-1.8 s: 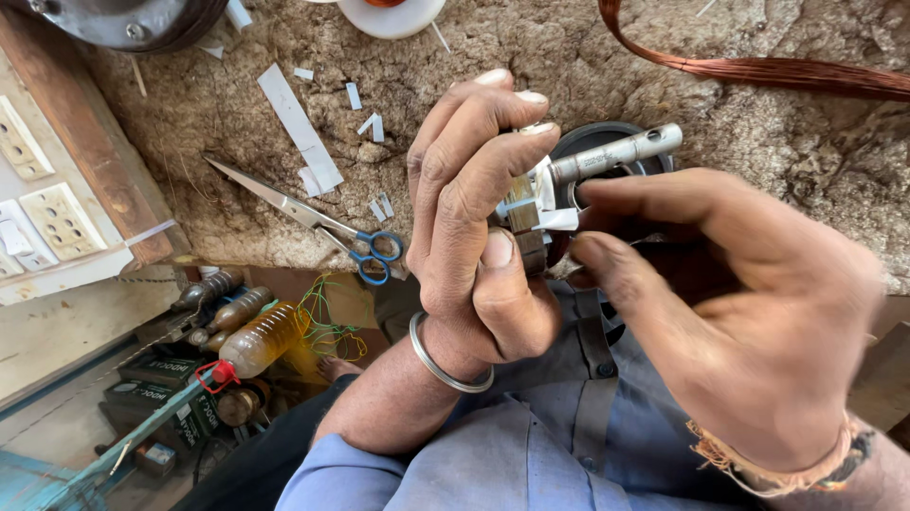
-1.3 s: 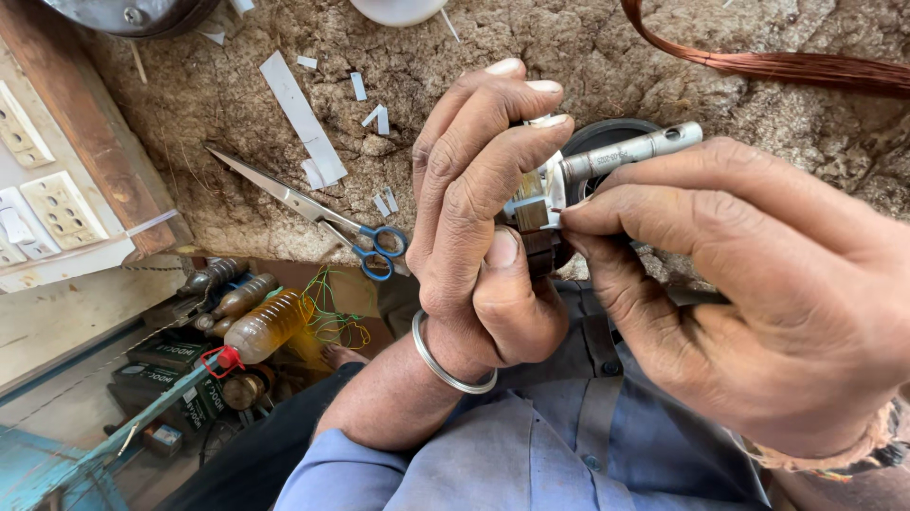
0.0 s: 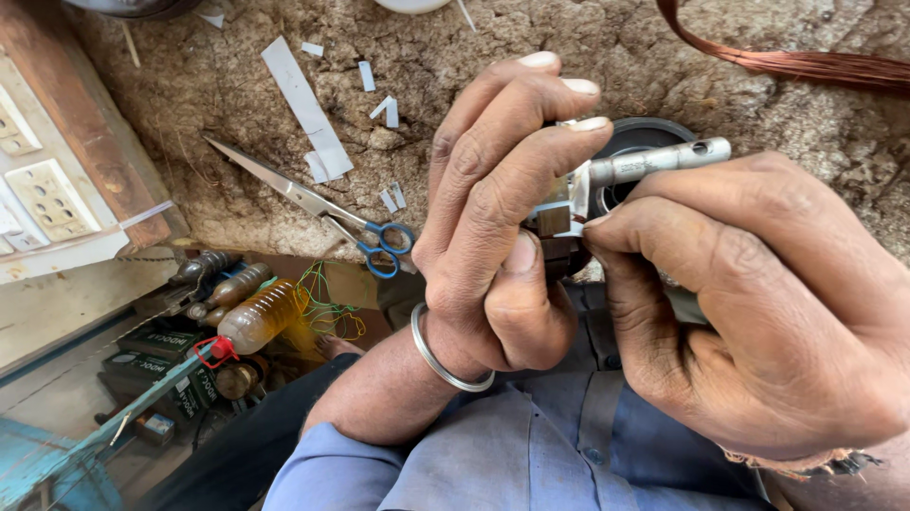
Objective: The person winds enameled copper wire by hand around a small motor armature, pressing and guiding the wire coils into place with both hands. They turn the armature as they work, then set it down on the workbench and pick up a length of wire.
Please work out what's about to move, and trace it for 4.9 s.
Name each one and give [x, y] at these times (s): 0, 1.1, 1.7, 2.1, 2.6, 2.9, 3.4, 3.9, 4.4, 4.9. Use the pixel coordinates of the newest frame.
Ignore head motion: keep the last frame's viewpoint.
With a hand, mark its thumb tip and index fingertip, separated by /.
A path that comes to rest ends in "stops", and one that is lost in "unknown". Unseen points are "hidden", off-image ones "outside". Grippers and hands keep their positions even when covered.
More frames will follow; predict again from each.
small white insulation strip: [570, 230] [577, 223] [586, 232] [586, 232] [584, 226] [579, 220] [573, 216] [576, 221] [573, 220] [579, 213]
left hand: [522, 230]/[579, 117] [520, 234]/[581, 115] [527, 256]/[590, 111] [517, 252]/[584, 108] [523, 246]/[589, 100] [522, 245]/[580, 102] [520, 251]/[574, 92] [517, 243]/[580, 91] [527, 249]/[579, 102] [523, 248]/[580, 103]
right hand: [616, 224]/[621, 207] [616, 217]/[615, 215] [628, 237]/[639, 218] [616, 232]/[634, 224] [596, 254]/[625, 234] [587, 241]/[624, 224] [614, 219]/[636, 206] [617, 211]/[635, 209] [605, 209]/[635, 186] [626, 211]/[647, 197]

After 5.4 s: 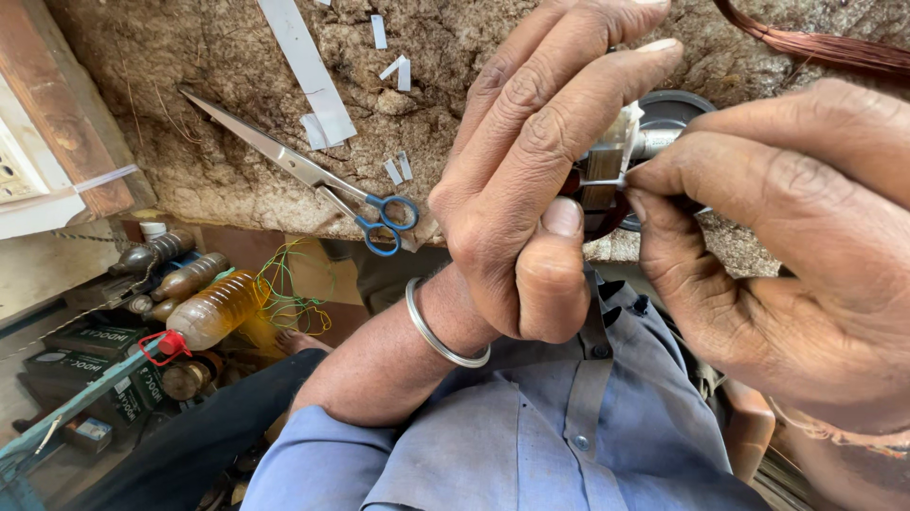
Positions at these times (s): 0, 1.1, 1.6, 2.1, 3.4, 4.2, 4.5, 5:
motor armature with steel shaft: [609, 160] [588, 161] [593, 156] [606, 158] [605, 150] [606, 157] [598, 148] [573, 134]
left hand: [562, 203]/[632, 57] [555, 188]/[625, 102] [573, 168]/[618, 104] [550, 187]/[632, 96] [574, 176]/[640, 81] [574, 194]/[633, 98] [577, 163]/[654, 74] [530, 218]/[510, 171]
right hand: [647, 204]/[657, 161] [611, 217]/[640, 176] [622, 211]/[653, 185] [651, 187]/[675, 174] [625, 173]/[660, 160] [639, 180]/[655, 175] [643, 153]/[654, 140] [626, 220]/[645, 165]

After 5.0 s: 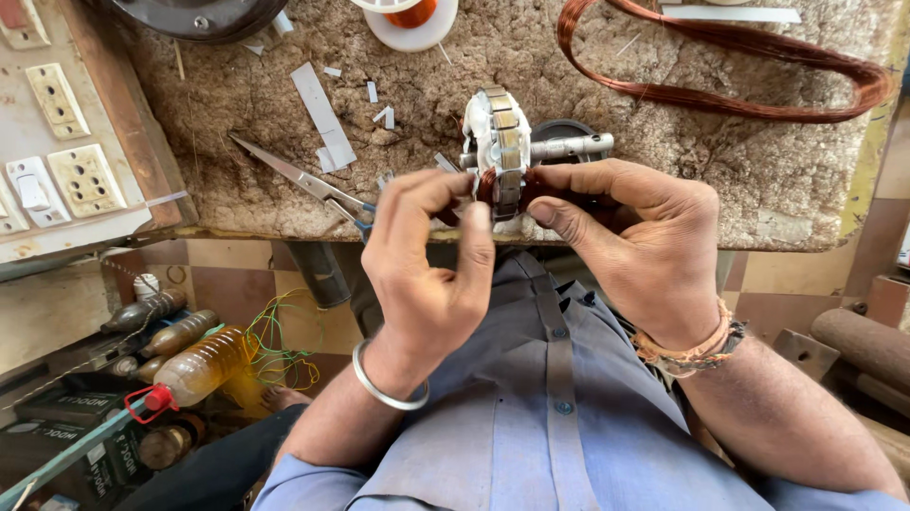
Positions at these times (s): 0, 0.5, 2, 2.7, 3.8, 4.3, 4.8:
left hand: [474, 200]/[459, 169] [489, 201]/[476, 205] [425, 91]/[462, 19] [530, 226]/[459, 84] [464, 193]/[510, 122] [469, 207]/[512, 98] [494, 219]/[510, 73]
right hand: [540, 204]/[546, 167] [541, 186]/[540, 167] [580, 70]/[523, 70] [745, 118]/[724, 42] [747, 265]/[784, 238] [678, 256]/[703, 232] [677, 260]/[697, 236]

